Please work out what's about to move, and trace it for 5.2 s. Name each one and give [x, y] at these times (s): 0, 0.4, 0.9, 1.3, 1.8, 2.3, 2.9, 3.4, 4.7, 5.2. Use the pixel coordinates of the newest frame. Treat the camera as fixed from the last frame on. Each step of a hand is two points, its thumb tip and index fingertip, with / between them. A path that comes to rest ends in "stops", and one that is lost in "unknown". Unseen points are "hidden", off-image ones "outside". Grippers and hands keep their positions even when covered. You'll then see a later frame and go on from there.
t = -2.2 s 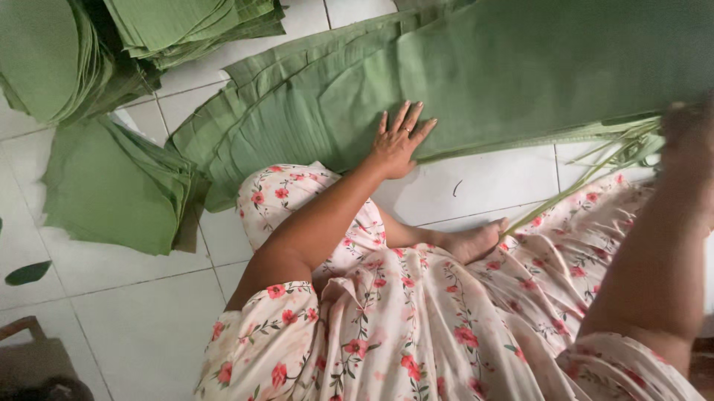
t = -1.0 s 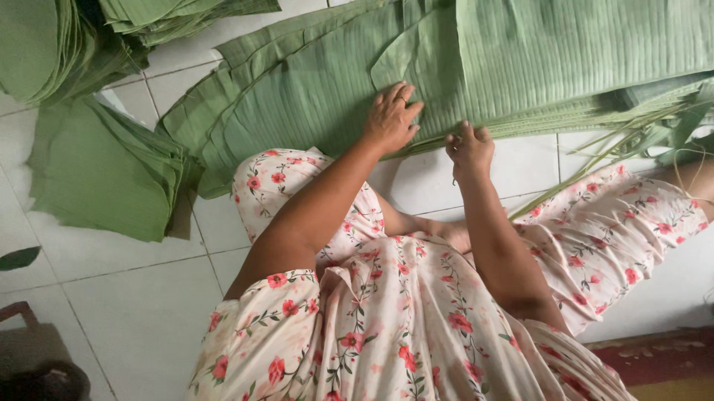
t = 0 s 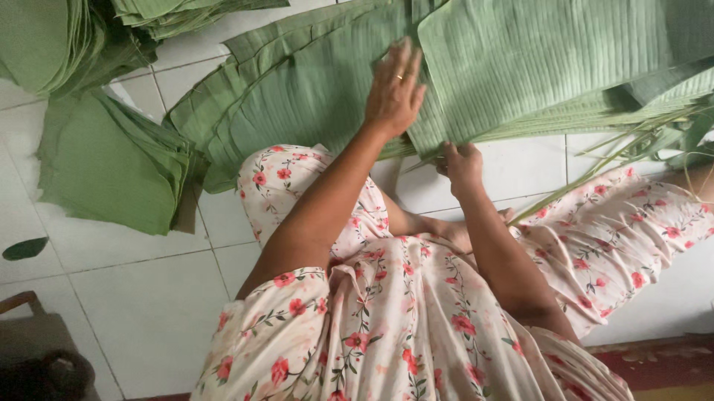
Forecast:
long banana leaf: [547, 61] [542, 67] [544, 63] [620, 64] [535, 70] [528, 77] [531, 66] [568, 79] [506, 59] [617, 83]
left hand: [420, 88]/[413, 52] [426, 114]/[424, 76] [436, 122]/[422, 74] [436, 126]/[433, 78] [435, 88]/[432, 65] [446, 119]/[452, 83] [453, 133]/[467, 118] [448, 89]/[447, 49] [448, 124]/[462, 104] [451, 135]/[470, 95]
right hand: [447, 142]/[446, 145] [425, 179]/[419, 184] [460, 131]/[458, 140] [571, 140]/[573, 145] [420, 165]/[421, 163] [513, 228]/[513, 228] [494, 131]/[491, 138] [521, 192]/[519, 194] [496, 119]/[492, 125] [614, 179]/[619, 165]

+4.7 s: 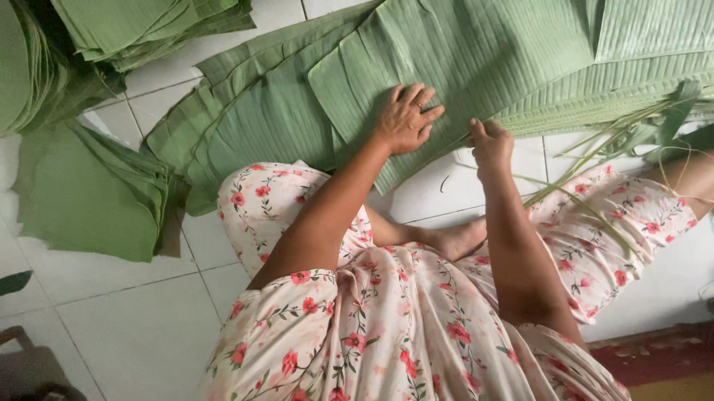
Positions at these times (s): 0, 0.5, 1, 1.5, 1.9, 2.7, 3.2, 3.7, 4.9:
long banana leaf: [480, 61] [582, 84] [483, 68] [484, 70] [484, 65] [562, 70] [523, 65] [535, 65] [535, 65]
wide banana leaf strip: hidden hidden hidden hidden hidden hidden [399, 81] [288, 75] [281, 90]
left hand: [428, 128]/[440, 109] [432, 140]/[447, 99] [416, 92]/[418, 54] [418, 114]/[424, 81] [428, 126]/[443, 109] [441, 102]/[428, 56] [417, 73]/[412, 70] [269, 57]/[235, 46] [418, 115]/[420, 82]
right hand: [475, 121]/[472, 126] [588, 178]/[593, 164] [390, 187]/[389, 202] [525, 215]/[531, 209] [476, 124]/[473, 134] [534, 175]/[531, 165] [427, 189]/[420, 186] [470, 154]/[458, 157] [527, 234]/[523, 225]

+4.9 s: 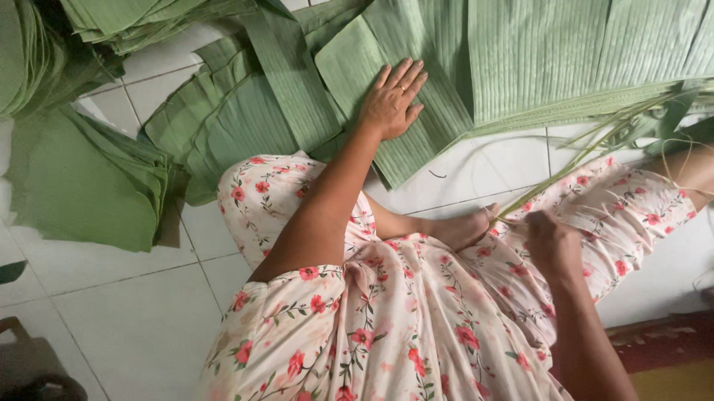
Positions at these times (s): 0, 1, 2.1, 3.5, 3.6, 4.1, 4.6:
long banana leaf: [547, 58] [548, 62] [534, 47] [528, 57] [528, 57] [532, 52] [522, 58]
narrow banana leaf strip: hidden hidden hidden [339, 52] [318, 50] [299, 28] [296, 50]
left hand: [420, 107]/[423, 72] [397, 40]/[390, 12] [430, 120]/[445, 100] [347, 51]/[343, 40] [327, 57]/[321, 42] [299, 51]/[264, 25] [413, 71]/[403, 33]
right hand: [527, 227]/[523, 219] [457, 181]/[452, 184] [498, 124]/[491, 124] [463, 171]/[451, 165] [469, 156]/[450, 158] [470, 131]/[460, 141] [438, 162]/[434, 168]

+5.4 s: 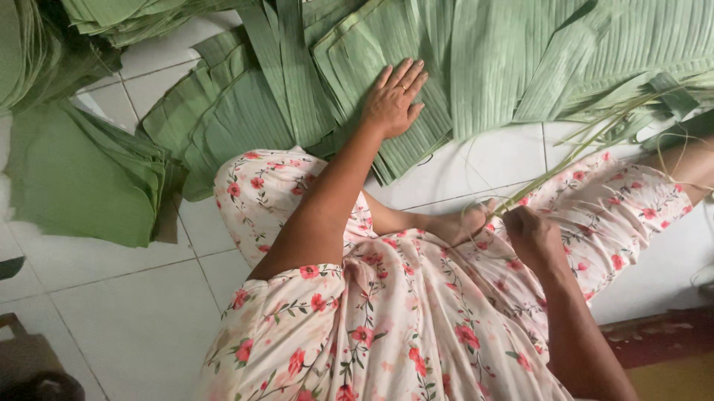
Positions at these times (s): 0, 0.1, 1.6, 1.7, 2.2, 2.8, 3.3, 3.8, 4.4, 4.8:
left hand: [421, 106]/[423, 72] [421, 105]/[424, 70] [424, 102]/[424, 66] [441, 97]/[438, 64] [492, 127]/[496, 117] [404, 92]/[395, 59] [406, 97]/[411, 64] [416, 107]/[420, 72] [418, 105]/[423, 69] [292, 55]/[240, 43]
right hand: [507, 216]/[511, 216] [503, 206]/[504, 205] [471, 220]/[466, 219] [462, 221]/[460, 221] [455, 222]/[450, 219] [446, 224]/[447, 225] [655, 169]/[664, 155] [441, 156]/[445, 154] [416, 139]/[431, 136] [428, 136]/[432, 135]

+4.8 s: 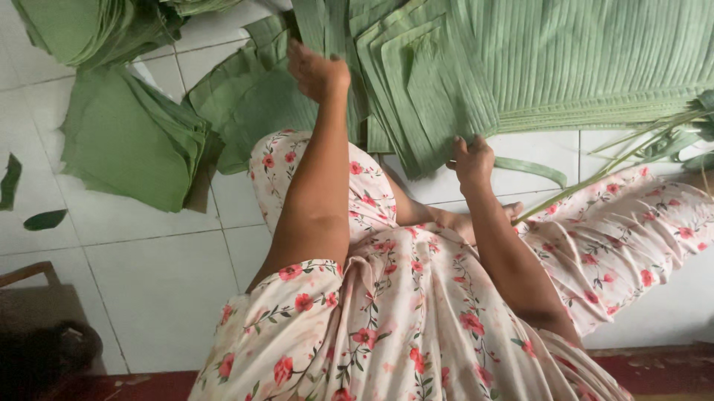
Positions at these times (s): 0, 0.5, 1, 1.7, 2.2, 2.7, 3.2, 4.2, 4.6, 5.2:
stack of rectangular banana leaf pieces: [418, 89] [418, 89] [418, 89] [418, 89] [418, 89] [426, 79] [433, 84] [520, 58] [548, 51] outside
wide banana leaf strip: [329, 50] [363, 69] hidden hidden hidden hidden hidden hidden hidden hidden
bunch of narrow banana leaf scraps: [441, 95] [448, 89] [441, 90] [597, 95] outside hidden hidden hidden hidden hidden
rounded banana leaf tip piece: hidden hidden hidden hidden hidden hidden hidden hidden [424, 55] [427, 74]
left hand: [335, 46]/[288, 30] [348, 42]/[330, 39] [416, 83]/[409, 82] [427, 113]/[425, 91] [434, 117]/[433, 95] [412, 94]/[396, 91] [385, 103]/[376, 101] [436, 90]/[430, 60] [432, 91]/[430, 64] [363, 66]/[367, 34]
right hand: [458, 139]/[462, 138] [453, 142]/[454, 137] [488, 142]/[470, 133] [592, 169]/[605, 162] outside outside [468, 106]/[479, 101] [496, 111]/[500, 101] [495, 106]/[501, 95] [444, 129]/[457, 124]

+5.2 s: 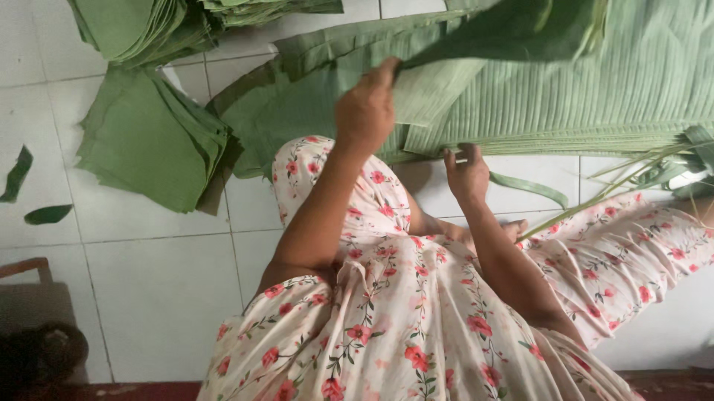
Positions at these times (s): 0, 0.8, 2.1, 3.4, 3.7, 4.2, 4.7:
stack of rectangular banana leaf pieces: [508, 33] [156, 136] [152, 145] stops
rounded banana leaf tip piece: [437, 100] [455, 83] hidden hidden hidden hidden hidden
long banana leaf: hidden hidden hidden [580, 85] [578, 89] [584, 107] [569, 107]
left hand: [387, 86]/[394, 58] [176, 189]/[161, 187] [448, 162]/[452, 139] [454, 144]/[466, 125] [453, 145]/[470, 124] [457, 142]/[461, 125] [463, 93]/[461, 63]
right hand: [450, 152]/[461, 149] [448, 137]/[462, 126] outside [629, 131]/[609, 136] [494, 140]/[494, 146] [509, 174]/[505, 177] [481, 182]/[479, 187]

